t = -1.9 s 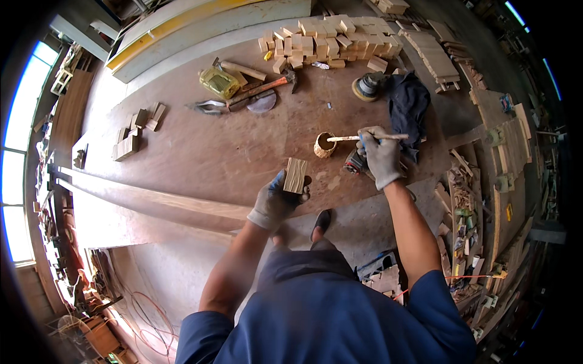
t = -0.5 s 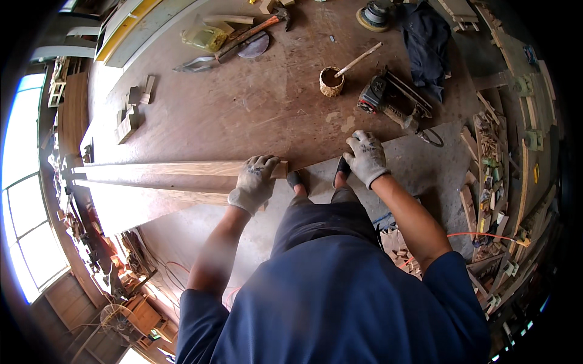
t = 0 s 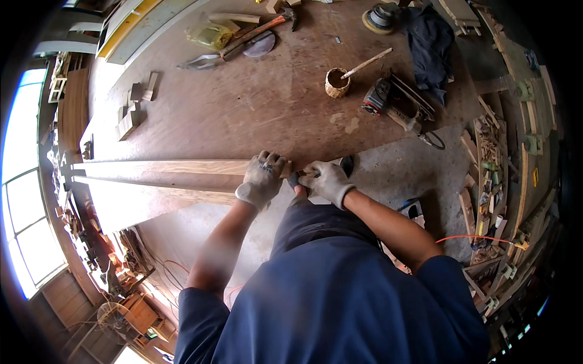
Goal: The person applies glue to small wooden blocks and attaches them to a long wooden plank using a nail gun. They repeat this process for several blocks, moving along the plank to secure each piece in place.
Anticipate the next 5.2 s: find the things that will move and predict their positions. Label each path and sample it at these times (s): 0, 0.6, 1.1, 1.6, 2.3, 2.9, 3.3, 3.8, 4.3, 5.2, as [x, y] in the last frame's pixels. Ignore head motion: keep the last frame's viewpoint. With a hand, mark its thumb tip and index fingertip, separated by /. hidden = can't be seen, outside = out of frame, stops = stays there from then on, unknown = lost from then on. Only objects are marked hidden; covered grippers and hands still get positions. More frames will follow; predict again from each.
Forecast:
small wooden block: [286, 169] hidden hidden [292, 172] [289, 174] [288, 175] [288, 174] [288, 175] [288, 175] [250, 183]
gray and red nail gun: [395, 102] [395, 102] [395, 102] [395, 102] [379, 143] [332, 181] [330, 179] [330, 178] [330, 178] [314, 162]
left hand: [281, 178]/[286, 160] [288, 172]/[289, 160] [286, 173]/[289, 159] [276, 175]/[281, 159] [277, 174]/[283, 159] [279, 174]/[284, 159] [278, 175]/[283, 158] [279, 175]/[283, 159] [279, 174]/[283, 159] [295, 164]/[295, 157]
right hand: [301, 179]/[308, 173] [292, 170]/[297, 169] [290, 168]/[295, 169] [387, 123]/[396, 101] [379, 154]/[380, 139] [328, 190]/[326, 178] [330, 188]/[326, 175] [330, 188]/[326, 174] [331, 187]/[327, 174] [325, 166]/[324, 154]

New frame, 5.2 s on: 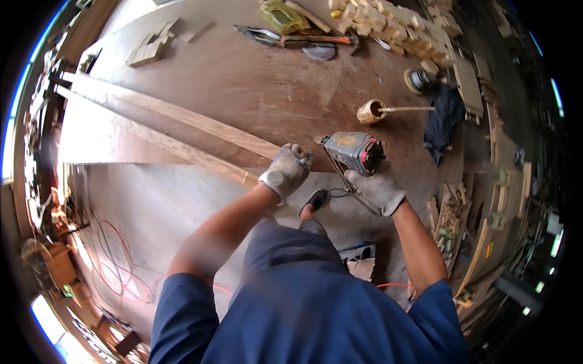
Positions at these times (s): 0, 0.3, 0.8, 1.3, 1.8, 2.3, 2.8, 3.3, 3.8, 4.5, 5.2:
small wooden block: [283, 159] [270, 157] [273, 156] [263, 155] [259, 157] [274, 159] [293, 165] [317, 173] [317, 173] hidden hidden
gray and red nail gun: [354, 162] [323, 131] [293, 124] [280, 127] [274, 130] [272, 131] [342, 149] [401, 147] stops
long wooden plank: [182, 115] [182, 115] [182, 115] [182, 115] [182, 115] [182, 115] [182, 115] [182, 115] [182, 115] [160, 116] [135, 104]
left hand: [305, 165]/[305, 160] [316, 169]/[313, 164] [321, 173]/[319, 165] [320, 141]/[326, 136] [315, 145]/[317, 131] [330, 149]/[338, 137] [306, 163]/[308, 160] [283, 157]/[284, 154] [290, 169]/[293, 164] [226, 198]/[223, 188] [230, 273]/[229, 272]
right hand: [349, 172]/[349, 163] [325, 150]/[324, 137] [298, 140]/[309, 139] [288, 142]/[306, 139] [283, 141]/[301, 138] [281, 140]/[299, 136] [344, 167]/[354, 168] [398, 158]/[408, 150] [372, 163]/[383, 147] [290, 170]/[297, 150] [263, 151]/[264, 134]

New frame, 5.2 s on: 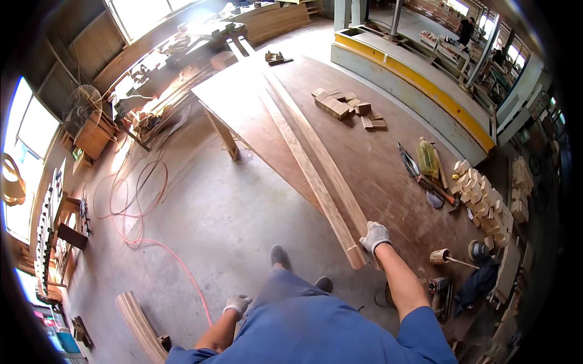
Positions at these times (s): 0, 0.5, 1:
long wooden plank: [308, 132] [280, 109] [273, 89]
left hand: [251, 299]/[248, 298] [232, 265]/[231, 266] [220, 233]/[219, 235]
right hand: [362, 239]/[369, 229] [354, 222]/[365, 214] [323, 165]/[333, 159]

